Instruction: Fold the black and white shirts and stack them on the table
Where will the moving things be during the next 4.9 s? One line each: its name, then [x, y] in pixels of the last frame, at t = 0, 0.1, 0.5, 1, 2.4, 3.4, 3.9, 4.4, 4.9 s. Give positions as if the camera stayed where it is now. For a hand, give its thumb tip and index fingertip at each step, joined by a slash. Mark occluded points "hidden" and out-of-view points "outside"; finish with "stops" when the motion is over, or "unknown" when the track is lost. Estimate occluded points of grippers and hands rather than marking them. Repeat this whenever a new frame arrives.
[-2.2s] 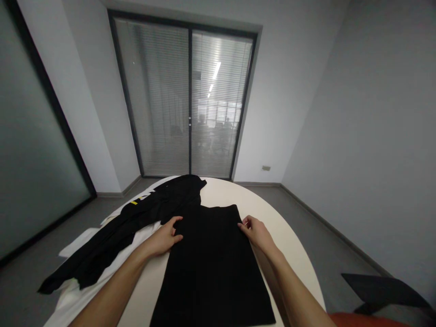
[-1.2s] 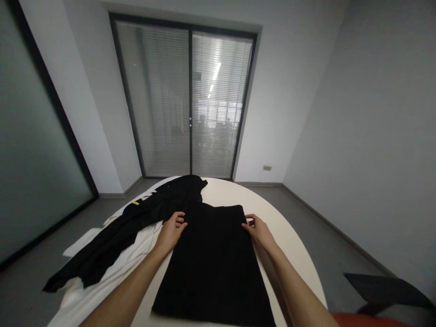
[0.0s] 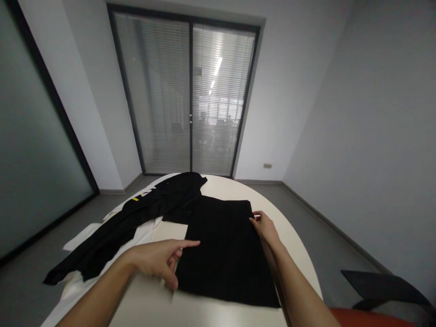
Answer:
plain black shirt: [223, 245] [224, 245] [223, 245] [222, 246] [222, 244] [223, 242] [223, 243] [223, 243] [225, 270]
left hand: [173, 296]/[197, 244] [176, 289]/[198, 250] [176, 294]/[197, 256] [202, 269]/[212, 236] [197, 204]/[196, 204] [193, 206]/[197, 202] [194, 207]/[191, 203] [192, 208]/[192, 203] [174, 269]/[176, 262]
right hand: [251, 218]/[252, 215] [251, 218]/[252, 215] [251, 218]/[252, 215] [233, 226]/[234, 212] [247, 212]/[248, 204] [251, 211]/[253, 210] [255, 213]/[257, 210] [261, 217]/[256, 209] [281, 274]/[268, 262]

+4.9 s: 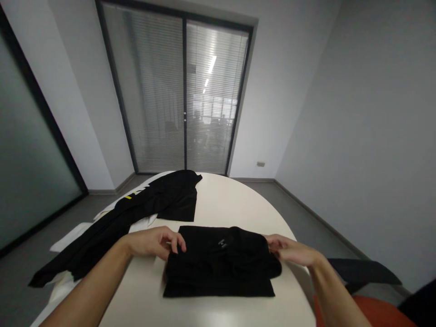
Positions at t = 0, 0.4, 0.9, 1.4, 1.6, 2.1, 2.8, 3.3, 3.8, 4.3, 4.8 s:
plain black shirt: [221, 261] [220, 264] [218, 245] [218, 240] [218, 240] [218, 240] [217, 238] [215, 237] [218, 233] [225, 225] [245, 215]
left hand: [171, 262]/[172, 256] [174, 262]/[182, 255] [189, 228]/[190, 217] [191, 236]/[194, 222] [189, 240]/[196, 224] [195, 233]/[199, 227] [197, 271]/[216, 249] [201, 275]/[218, 250] [207, 275]/[225, 259] [207, 252]/[219, 239] [211, 251]/[219, 235]
right hand: [273, 262]/[262, 251] [272, 286]/[250, 254] [248, 222]/[245, 231] [246, 231]/[241, 230] [249, 225]/[243, 218] [245, 228]/[236, 220] [226, 269]/[216, 238] [241, 247]/[223, 241] [242, 218]/[246, 217] [236, 212]/[245, 203] [254, 203]/[250, 192]

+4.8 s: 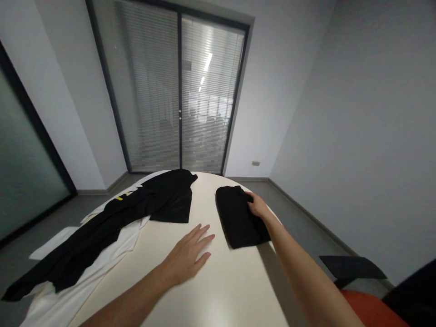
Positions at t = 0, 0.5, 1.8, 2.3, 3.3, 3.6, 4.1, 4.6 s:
plain black shirt: [241, 216] [250, 202] [255, 202] stops
black Nike T-shirt: [121, 217] [121, 217] [121, 217] [127, 212] [160, 223] [166, 228] [171, 238] [181, 234]
left hand: [206, 254]/[214, 237] [198, 240]/[203, 227] [197, 241]/[204, 228] [174, 221]/[178, 210] [192, 244]/[204, 243] [198, 246]/[204, 222] [193, 233]/[193, 216] [171, 207]/[174, 204]
right hand: [249, 203]/[245, 192] [261, 194]/[257, 188] [242, 192]/[252, 191] [236, 202]/[237, 195] [214, 216]/[212, 212] [210, 223]/[208, 213] [203, 231]/[196, 215] [214, 223]/[216, 212]

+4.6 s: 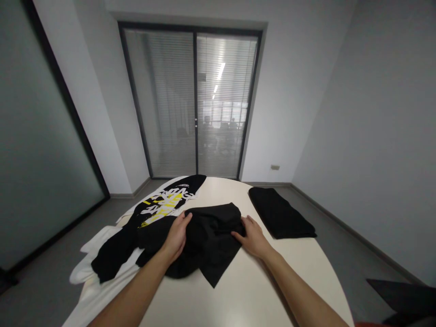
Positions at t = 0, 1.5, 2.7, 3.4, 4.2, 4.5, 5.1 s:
black Nike T-shirt: [201, 240] [208, 227] [208, 238] [207, 237] [212, 236] [213, 241] [215, 259]
left hand: [193, 212]/[196, 209] [186, 217]/[187, 208] [195, 219]/[194, 216] [186, 216]/[187, 215] [190, 218]/[189, 209] [207, 237]/[202, 235] [199, 238]/[205, 231]
right hand: [235, 231]/[236, 219] [249, 223]/[249, 223] [224, 241]/[220, 228] [226, 239]/[219, 228] [240, 232]/[237, 219] [233, 247]/[239, 243] [240, 232]/[239, 223]

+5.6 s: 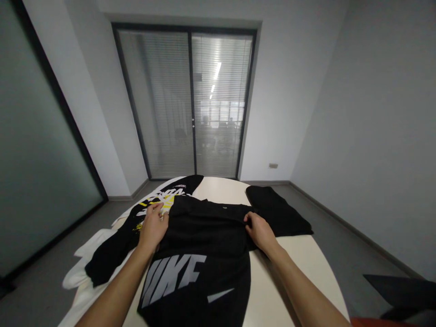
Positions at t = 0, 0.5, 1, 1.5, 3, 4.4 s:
black Nike T-shirt: [204, 254] [207, 255] [200, 251] [200, 251] [205, 232] [221, 257]
left hand: [167, 211]/[166, 203] [196, 242]/[197, 227] [178, 223]/[182, 221] [210, 264]/[217, 246] [193, 233]/[198, 232] [210, 259]/[215, 250]
right hand: [250, 227]/[245, 222] [244, 231]/[246, 217] [259, 215]/[258, 211] [239, 229]/[236, 224] [252, 213]/[247, 210] [242, 221]/[241, 220]

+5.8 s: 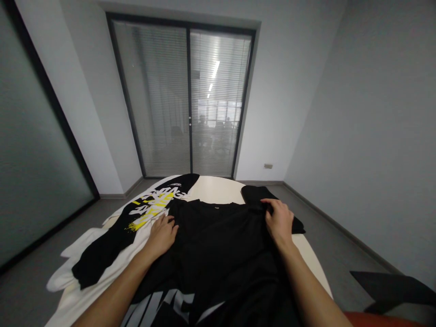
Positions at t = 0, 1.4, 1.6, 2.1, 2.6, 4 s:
black Nike T-shirt: [218, 268] [218, 256] [218, 257] [217, 256] [217, 256] [211, 257]
left hand: [175, 225]/[176, 223] [181, 216]/[180, 204] [188, 228]/[186, 217] stops
right hand: [268, 210]/[261, 203] [250, 205]/[254, 191] [257, 202]/[261, 199] [265, 195]/[278, 191] [270, 201]/[269, 189] [229, 212]/[232, 205]

